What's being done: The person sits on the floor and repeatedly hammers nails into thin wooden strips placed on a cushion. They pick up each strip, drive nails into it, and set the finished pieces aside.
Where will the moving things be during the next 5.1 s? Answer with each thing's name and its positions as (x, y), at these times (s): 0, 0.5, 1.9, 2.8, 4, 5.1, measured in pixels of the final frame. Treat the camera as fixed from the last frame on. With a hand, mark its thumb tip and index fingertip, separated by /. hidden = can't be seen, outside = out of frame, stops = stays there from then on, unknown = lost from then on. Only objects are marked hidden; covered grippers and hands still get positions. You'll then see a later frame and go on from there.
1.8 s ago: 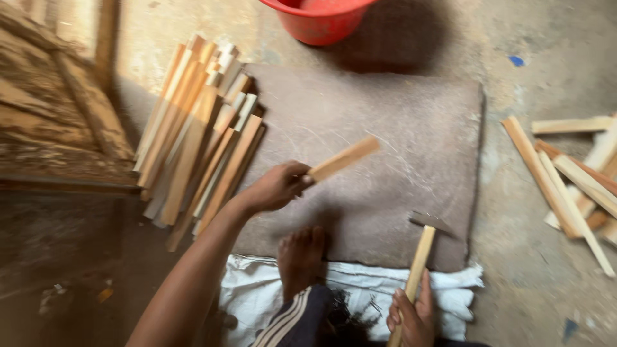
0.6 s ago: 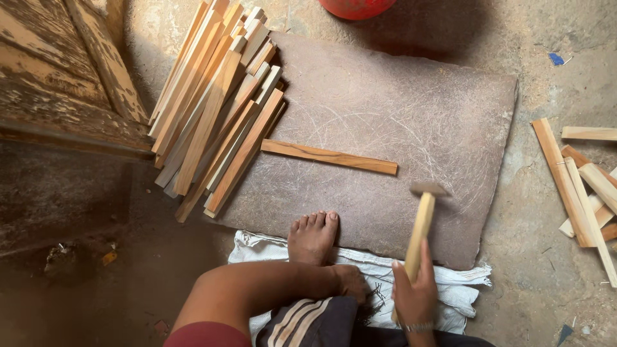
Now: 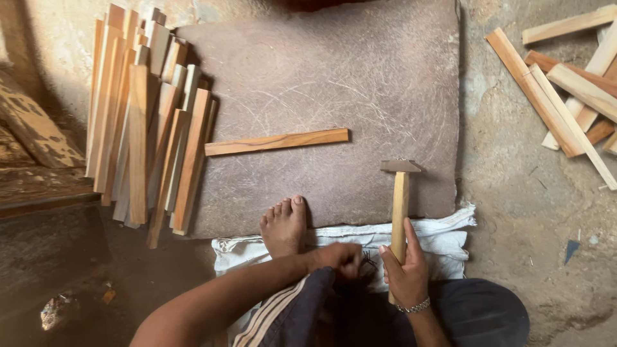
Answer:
hammer with wooden handle: (399, 220) (395, 219) (384, 179) (394, 225) (368, 174) (374, 198)
brown dark-grained wooden strip: (278, 142) (278, 142) (269, 142) (262, 175) (236, 154) (236, 154)
left hand: (356, 267)/(356, 264) (331, 137)/(328, 132) (342, 139)/(335, 108) (336, 162)/(339, 149) (312, 216)/(296, 189) (298, 192)/(295, 190)
right hand: (380, 249)/(406, 220) (377, 250)/(403, 220) (365, 210)/(383, 185) (404, 178)/(428, 154) (359, 207)/(375, 175) (407, 210)/(435, 188)

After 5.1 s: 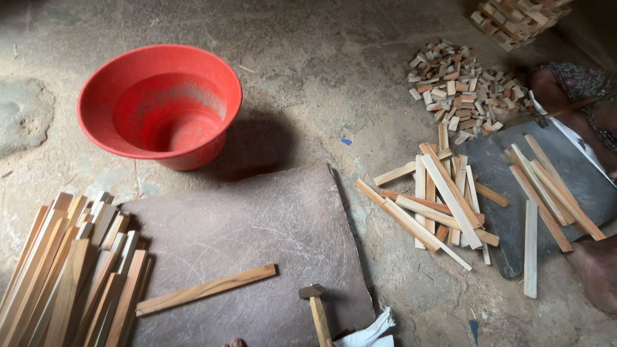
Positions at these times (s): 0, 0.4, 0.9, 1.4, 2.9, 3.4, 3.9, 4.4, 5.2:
hammer with wooden handle: (320, 321) (320, 341) (331, 339) (330, 336) (350, 341) (344, 341) (340, 337) (341, 335) (338, 316)
brown dark-grained wooden strip: (207, 289) (207, 289) (207, 289) (215, 269) (231, 271) hidden hidden hidden (413, 215)
orange and white wooden strip: (126, 304) (126, 304) (126, 304) (126, 304) (126, 304) (126, 304) (117, 303) (110, 313) (216, 283)
left hand: (247, 337)/(245, 335) (274, 319)/(272, 320) (275, 262)/(277, 258) (274, 263)/(276, 260) (228, 280)/(228, 270) (371, 241)/(361, 219) (123, 323)/(98, 326) (114, 320)/(108, 325) outside
right hand: (350, 326)/(366, 298) outside/(340, 315) outside/(337, 337) outside/(335, 334) outside/(357, 343) outside outside/(349, 340) outside/(351, 336) outside/(342, 315)

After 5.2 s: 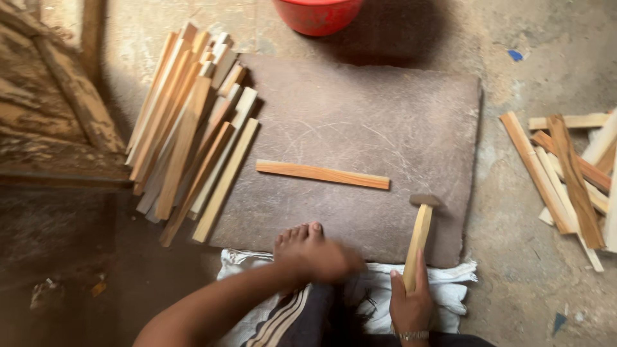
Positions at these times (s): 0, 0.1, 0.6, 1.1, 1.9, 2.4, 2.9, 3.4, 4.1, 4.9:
hammer with wooden handle: (416, 249) (406, 238) (399, 255) (400, 272) (398, 266) (398, 266) (398, 242) (406, 217) (408, 273) (397, 257)
orange and white wooden strip: (323, 174) (323, 174) (323, 174) (323, 174) (323, 174) (309, 173) (306, 169) (301, 173) (327, 175) (307, 181)
left hand: (349, 266)/(349, 262) (355, 301)/(351, 297) (352, 306)/(354, 302) (341, 318)/(348, 318) (362, 182)/(366, 177) (364, 177)/(366, 176) (364, 183)/(369, 166) (362, 186)/(360, 146) (385, 179)/(384, 161) (327, 249)/(330, 231)
right hand: (393, 272)/(421, 250) (384, 260)/(412, 237) (379, 277)/(406, 252) (381, 300)/(407, 275) (379, 291)/(405, 265) (379, 291)/(406, 266) (383, 280)/(407, 254) (389, 252)/(411, 228) (362, 273)/(371, 261) (379, 278)/(402, 257)

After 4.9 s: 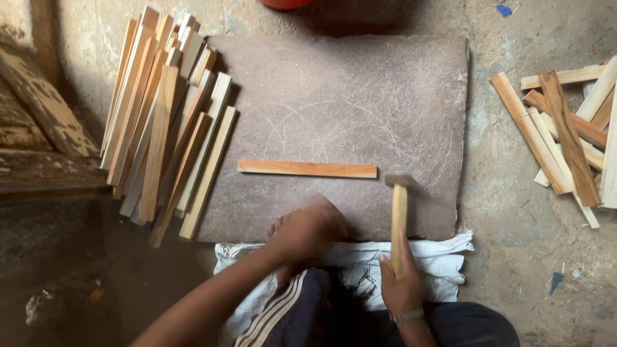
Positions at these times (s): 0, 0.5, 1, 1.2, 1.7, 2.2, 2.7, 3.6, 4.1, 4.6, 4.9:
hammer with wooden handle: (398, 231) (393, 233) (395, 243) (393, 241) (393, 243) (392, 241) (388, 234) (379, 205) (398, 252) (397, 239) (396, 238)
orange and white wooden strip: (308, 169) (308, 169) (308, 169) (308, 169) (308, 169) (289, 166) (286, 164) (282, 164) (303, 164) (369, 144) (424, 128)
left hand: (326, 232)/(327, 213) (355, 295)/(360, 291) (347, 222)/(350, 222) (343, 197)/(348, 189) (349, 163)/(352, 159) (346, 162)/(355, 155) (351, 162)/(357, 155) (338, 164)/(342, 130) (301, 165)/(302, 157) (451, 153)/(452, 119) (224, 171)/(207, 163)
right hand: (381, 255)/(403, 231) (376, 261)/(401, 234) (380, 272)/(402, 244) (378, 271)/(400, 241) (377, 270)/(399, 241) (378, 270)/(401, 243) (376, 266)/(396, 237) (370, 238)/(385, 210) (385, 275)/(405, 248) (384, 268)/(404, 238) (383, 263)/(400, 233)

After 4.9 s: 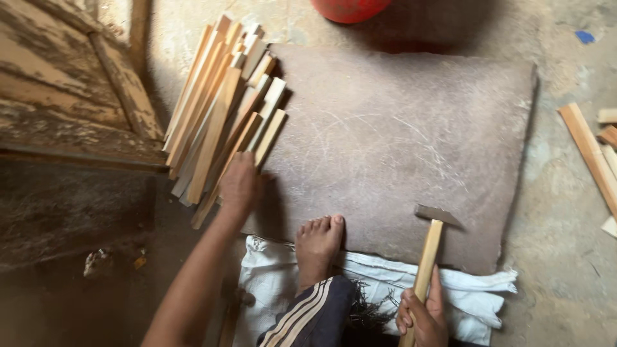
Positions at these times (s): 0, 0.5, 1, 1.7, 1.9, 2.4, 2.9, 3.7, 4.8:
hammer with wooden handle: (425, 268) (422, 270) (441, 279) (435, 267) (427, 263) (434, 262) (434, 278) (437, 278) (426, 234)
orange and white wooden strip: (470, 156) outside stops
pale yellow wooden strip: (256, 162) (308, 160) (360, 179) (325, 169) (325, 169) (325, 169) (325, 169) (326, 169) (321, 168)
left hand: (265, 171)/(252, 162) (299, 169)/(300, 170) (353, 196)/(361, 183) (370, 313)/(371, 308) (371, 313)/(374, 309) (378, 285)/(391, 282) (385, 180)/(389, 177) (389, 177)/(394, 176) (390, 183)/(389, 148)
right hand: (407, 291)/(432, 264) (405, 294)/(429, 265) (415, 298)/(450, 281) (409, 292)/(448, 270) (404, 284)/(437, 260) (410, 288)/(443, 265) (408, 301)/(445, 280) (409, 300)/(449, 281) (402, 267)/(430, 246)

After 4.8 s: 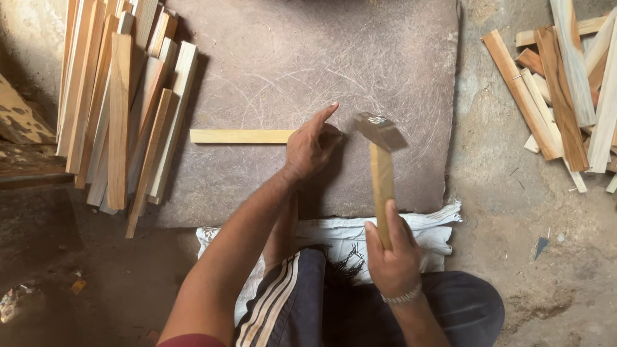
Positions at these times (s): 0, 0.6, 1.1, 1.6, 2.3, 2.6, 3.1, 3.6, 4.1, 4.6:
hammer with wooden handle: (384, 188) (362, 185) (402, 230) (402, 220) (383, 194) (387, 194) (393, 220) (393, 219) (392, 214) (366, 178)
pale yellow wooden strip: (264, 137) (268, 135) (329, 116) (288, 142) (288, 142) (288, 142) (288, 142) (278, 135) (277, 135) (264, 135)
left hand: (339, 140)/(334, 103) (335, 148)/(334, 104) (378, 111)/(370, 86) (245, 145)/(205, 129) (341, 272)/(344, 270) (350, 260)/(351, 256) (340, 137)/(340, 136) (340, 129)/(342, 124) (343, 132)/(345, 129) (338, 134)/(334, 95)
right hand: (365, 225)/(390, 199) (355, 221)/(370, 193) (382, 255)/(408, 230) (382, 242)/(410, 217) (367, 224)/(391, 193) (370, 231)/(395, 203) (371, 245)/(399, 219) (372, 243)/(402, 218) (372, 240)/(402, 210) (356, 211)/(377, 183)

